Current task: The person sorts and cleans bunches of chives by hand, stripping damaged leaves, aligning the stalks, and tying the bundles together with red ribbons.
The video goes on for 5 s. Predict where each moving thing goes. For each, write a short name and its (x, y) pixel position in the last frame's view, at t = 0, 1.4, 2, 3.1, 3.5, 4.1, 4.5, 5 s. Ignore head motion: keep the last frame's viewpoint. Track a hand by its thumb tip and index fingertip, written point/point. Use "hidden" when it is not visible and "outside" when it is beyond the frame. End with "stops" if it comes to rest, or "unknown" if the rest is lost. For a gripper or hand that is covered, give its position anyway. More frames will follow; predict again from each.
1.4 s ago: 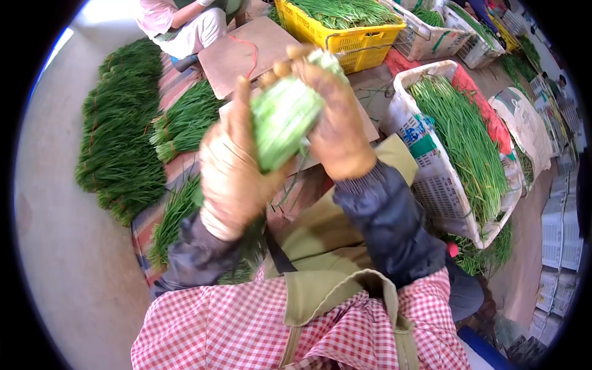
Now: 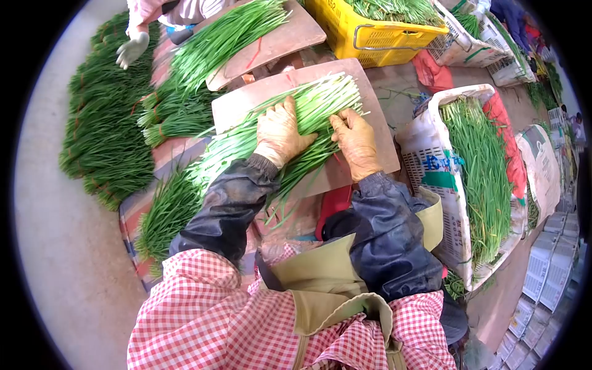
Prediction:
bunch of green chives: (278, 134) (278, 139) (279, 136) (272, 136) (272, 144) (278, 147) (285, 151) (286, 150)
red ribbon: (337, 159) (337, 159) (337, 159) (306, 131) (293, 96) (298, 105) (301, 100) (306, 100)
left hand: (311, 136)/(287, 96) (312, 133)/(294, 88) (328, 152)/(298, 93) (313, 139)/(292, 94) (295, 118)/(294, 91) (306, 108)/(305, 113) (302, 101)/(295, 95) (308, 102)/(305, 101)
right hand: (332, 117)/(334, 121) (386, 154)/(384, 142) (354, 122)/(353, 122) (315, 147)/(318, 143) (300, 109)/(304, 104) (306, 121)/(307, 113) (304, 106)/(312, 109) (308, 105)/(314, 107)

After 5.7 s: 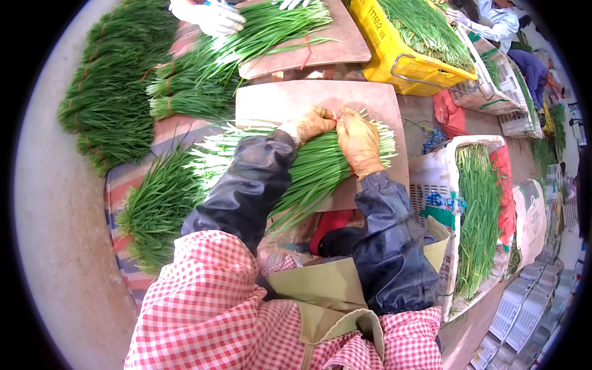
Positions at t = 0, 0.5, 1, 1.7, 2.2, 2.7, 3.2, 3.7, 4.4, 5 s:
bunch of green chives: (303, 159) (310, 152) (306, 157) (325, 181) (325, 178) (325, 178) (326, 176) (325, 176) (288, 163) (298, 178)
red ribbon: (337, 117) (336, 127) (342, 144) (352, 168) (352, 167) (353, 171) (345, 161) (346, 159) (338, 153) (327, 145)
left hand: (337, 124)/(336, 122) (336, 117)/(333, 121) (341, 137)/(342, 131) (353, 131)/(355, 125) (389, 121)/(387, 121) (361, 127)/(371, 126) (327, 143)/(335, 142) (328, 145)/(332, 143) (340, 153)/(321, 125) (300, 219)/(308, 191)
right hand: (339, 121)/(343, 116) (332, 128)/(344, 118) (333, 146)/(340, 135) (367, 181)/(360, 189) (360, 179)/(352, 185) (363, 186)/(355, 192) (362, 179)/(353, 189) (359, 175)/(350, 184) (328, 150)/(322, 151) (319, 160)/(309, 139)

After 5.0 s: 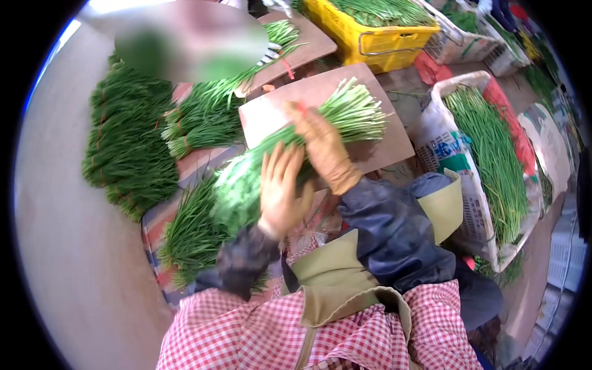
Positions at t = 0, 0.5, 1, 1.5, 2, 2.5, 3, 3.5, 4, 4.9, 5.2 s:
bunch of green chives: (291, 143) (289, 134) (344, 63) (345, 114) (331, 108) (332, 107) (333, 106) (352, 104) (306, 141) (225, 267) (225, 265)
red ribbon: (302, 109) (311, 111) (318, 123) (321, 129) (316, 128) (314, 133) (321, 139) (315, 134) hidden hidden hidden
left hand: (308, 183)/(303, 153) (288, 132)/(295, 119) (324, 94)/(320, 88) (321, 107)/(308, 103) (317, 151)/(291, 109) (314, 150)/(296, 116) (320, 153)/(304, 107) (316, 144)/(294, 108) (301, 155)/(289, 133) (204, 269)/(191, 260) (224, 230)/(227, 235)
right hand: (298, 121)/(288, 110) (314, 110)/(320, 93) (373, 92)/(368, 86) (347, 127)/(341, 122) (320, 107)/(317, 86) (310, 117)/(306, 111) (389, 104)/(398, 107) (324, 151)/(320, 161) (300, 171)/(295, 178) (490, 217)/(489, 222) (455, 228)/(452, 229)

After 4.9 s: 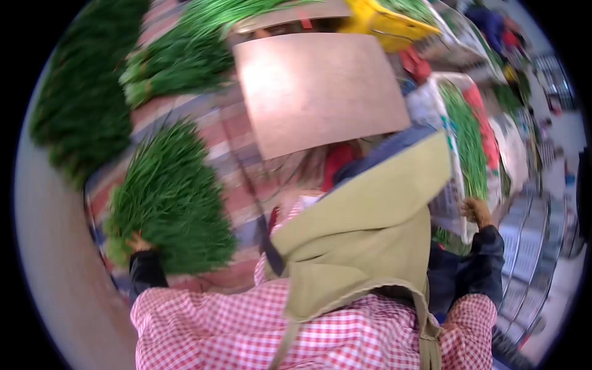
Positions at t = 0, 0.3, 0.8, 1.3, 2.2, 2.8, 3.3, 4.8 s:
bunch of green chives: (180, 242) (203, 238) hidden hidden hidden hidden hidden hidden
pile of chive scraps: (449, 240) (449, 240) (449, 240) (428, 266) (453, 269) (452, 256) (472, 243) (478, 241)
left hand: (157, 245)/(141, 235) (205, 188)/(203, 197) (477, 174)/(479, 163) (461, 183)/(457, 172) (462, 178)/(457, 171) (465, 182)/(458, 178) (466, 183)/(457, 176) (364, 119)/(363, 99)
right hand: (468, 197)/(466, 201) (435, 204)/(430, 205) (379, 173)/(378, 171) (430, 267)/(433, 267) (407, 285)/(405, 288) (405, 279)/(409, 273) (456, 253)/(456, 251) (429, 314)/(426, 309)

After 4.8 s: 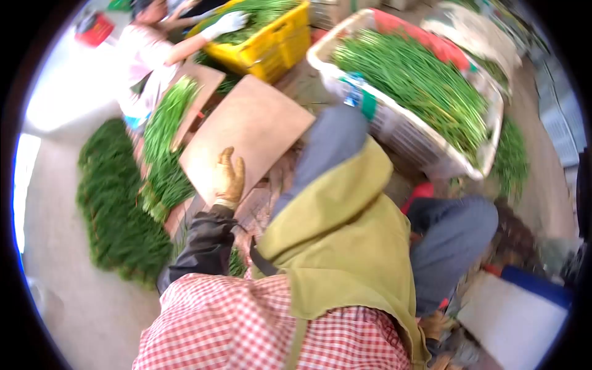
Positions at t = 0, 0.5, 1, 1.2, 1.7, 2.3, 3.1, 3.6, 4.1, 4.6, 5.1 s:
red ribbon: hidden (231, 84) (233, 144) stops
bunch of green chives: hidden hidden hidden hidden hidden hidden (454, 108) (454, 95) (459, 99) (449, 110) (448, 106)
left hand: (240, 159)/(230, 148) (212, 192)/(204, 201) (207, 182)/(192, 182) (243, 145)/(247, 137) (354, 189)/(345, 160) (312, 82)/(307, 54) (444, 121)/(466, 101) (460, 82)/(466, 80) (461, 96)/(470, 87) (440, 113)/(456, 105) (440, 108)/(447, 94)
right hand: (479, 278)/(474, 274) (235, 126)/(237, 131) (237, 110)/(243, 103) (331, 84)/(332, 87) (384, 175)/(385, 175) (477, 154)/(481, 153) (466, 152)/(466, 155) (471, 129)/(478, 122) (474, 140)/(475, 138) (468, 145)/(468, 149) (468, 146)/(468, 150)

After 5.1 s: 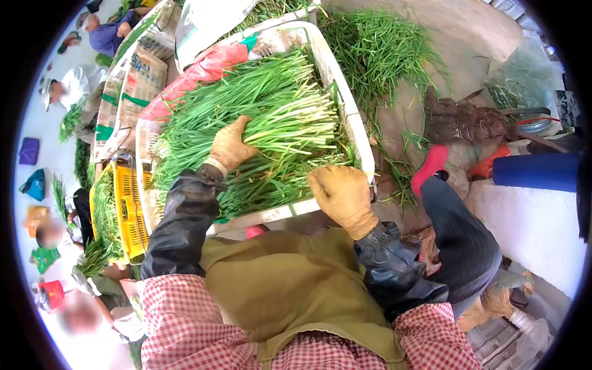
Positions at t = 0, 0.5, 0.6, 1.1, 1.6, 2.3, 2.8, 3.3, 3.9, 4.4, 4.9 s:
bunch of green chives: (264, 129) (250, 116) (252, 116) (274, 146) (260, 124) (262, 130) (218, 154) (166, 173) (457, 345) (315, 365) (285, 270)
left hand: (258, 148)/(250, 120) (243, 140)/(238, 117) (249, 138)/(238, 116) (263, 178)/(252, 140) (248, 155)/(242, 136) (247, 172)/(231, 143) (198, 152)/(198, 126) (183, 192)/(179, 163) (141, 244)/(125, 231) outside/(330, 355) (261, 231)/(280, 202)
right hand: (313, 179)/(319, 178) (337, 159)/(330, 146) (332, 146)/(328, 137) (333, 199)/(323, 192) (360, 180)/(348, 174) (297, 114)/(282, 94) (247, 102)/(209, 109) (150, 195)/(142, 145) unknown

